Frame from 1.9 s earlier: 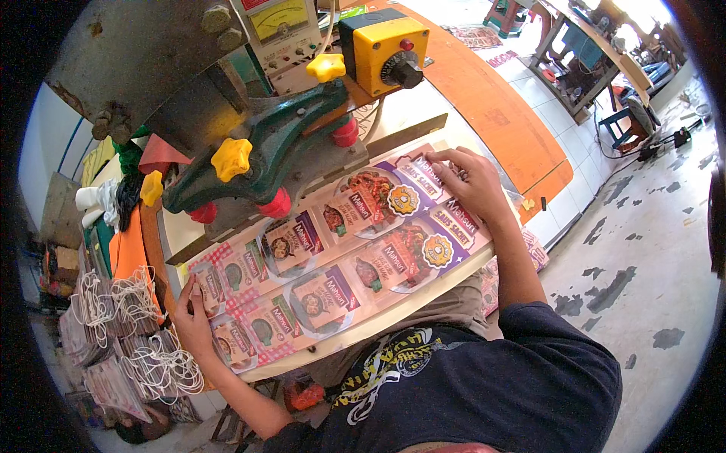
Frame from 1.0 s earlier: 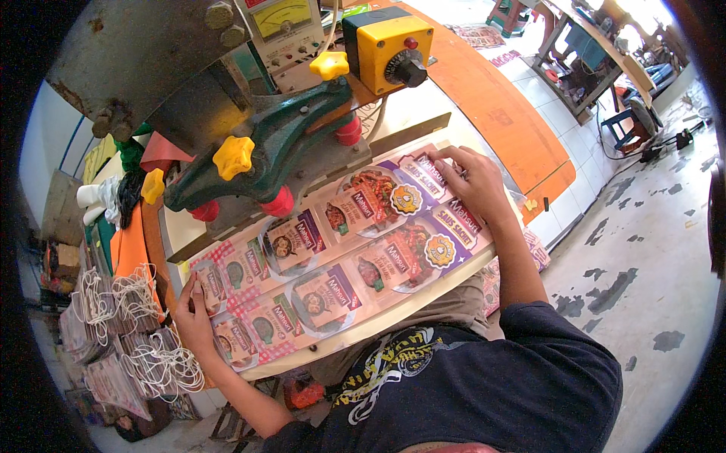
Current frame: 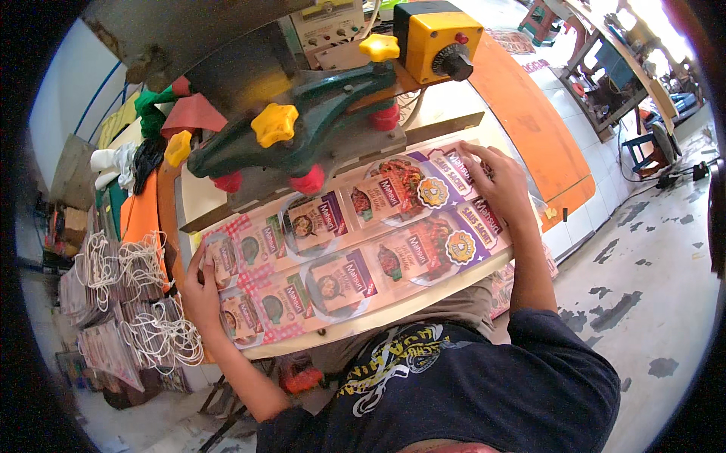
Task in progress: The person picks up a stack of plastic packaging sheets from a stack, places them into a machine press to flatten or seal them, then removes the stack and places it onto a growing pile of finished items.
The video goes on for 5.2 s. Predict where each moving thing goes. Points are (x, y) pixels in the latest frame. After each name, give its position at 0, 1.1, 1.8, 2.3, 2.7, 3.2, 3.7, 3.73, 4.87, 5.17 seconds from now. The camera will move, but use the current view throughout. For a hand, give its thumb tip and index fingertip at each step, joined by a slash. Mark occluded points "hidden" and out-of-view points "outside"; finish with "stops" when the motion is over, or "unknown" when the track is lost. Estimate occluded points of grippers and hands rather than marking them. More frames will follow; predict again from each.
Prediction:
pink printed plastic packaging sheet: (353, 242) (331, 245) (333, 248) (341, 249) (359, 239) stops
left hand: (207, 258)/(201, 244) (215, 258)/(208, 242) (216, 256)/(211, 244) (210, 262)/(205, 247) (204, 253)/(200, 240) (205, 257)/(203, 243) (205, 259)/(199, 244) (205, 261)/(198, 247) (212, 284)/(206, 281) (212, 284)/(206, 280)
right hand: (470, 160)/(468, 148) (474, 154)/(471, 140) (474, 154)/(471, 140) (470, 159)/(467, 144) (470, 162)/(468, 149) (469, 161)/(467, 148) (470, 165)/(468, 152) (471, 167)/(468, 154) (484, 188)/(481, 175) (485, 187)/(482, 174)

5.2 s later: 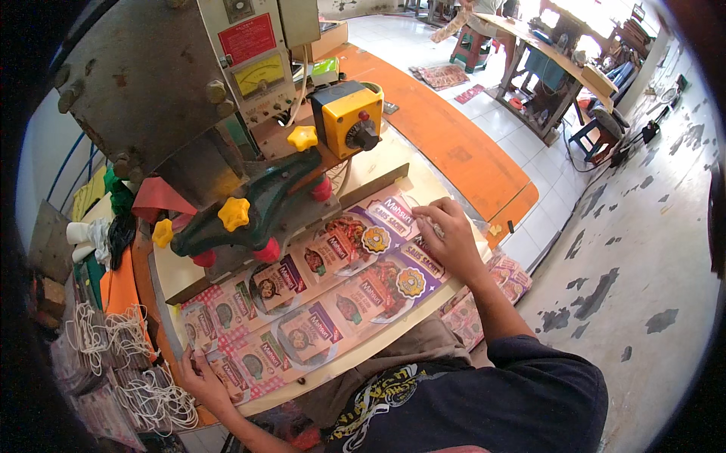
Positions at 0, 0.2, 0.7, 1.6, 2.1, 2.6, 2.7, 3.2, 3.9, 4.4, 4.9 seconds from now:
pink printed plastic packaging sheet: (320, 297) (321, 297) (321, 297) (317, 296) (305, 302) stops
left hand: (195, 351)/(189, 349) (195, 352)/(188, 348) (195, 353)/(189, 349) (197, 354)/(190, 350) (200, 350)/(192, 346) (199, 350)/(191, 345) (200, 350)/(191, 346) (208, 348)/(195, 334) stops

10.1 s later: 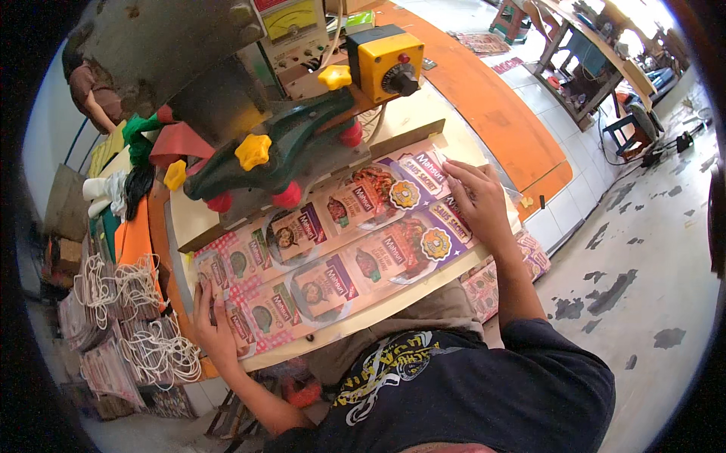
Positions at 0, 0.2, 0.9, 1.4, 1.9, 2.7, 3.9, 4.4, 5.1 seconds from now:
left hand: (217, 298)/(207, 282) (217, 299)/(207, 284) (218, 300)/(208, 284) (217, 299)/(207, 283) (274, 364)/(265, 334) (440, 394)/(447, 377) (215, 293)/(195, 289) (216, 291)/(195, 288) (216, 293)/(204, 280)

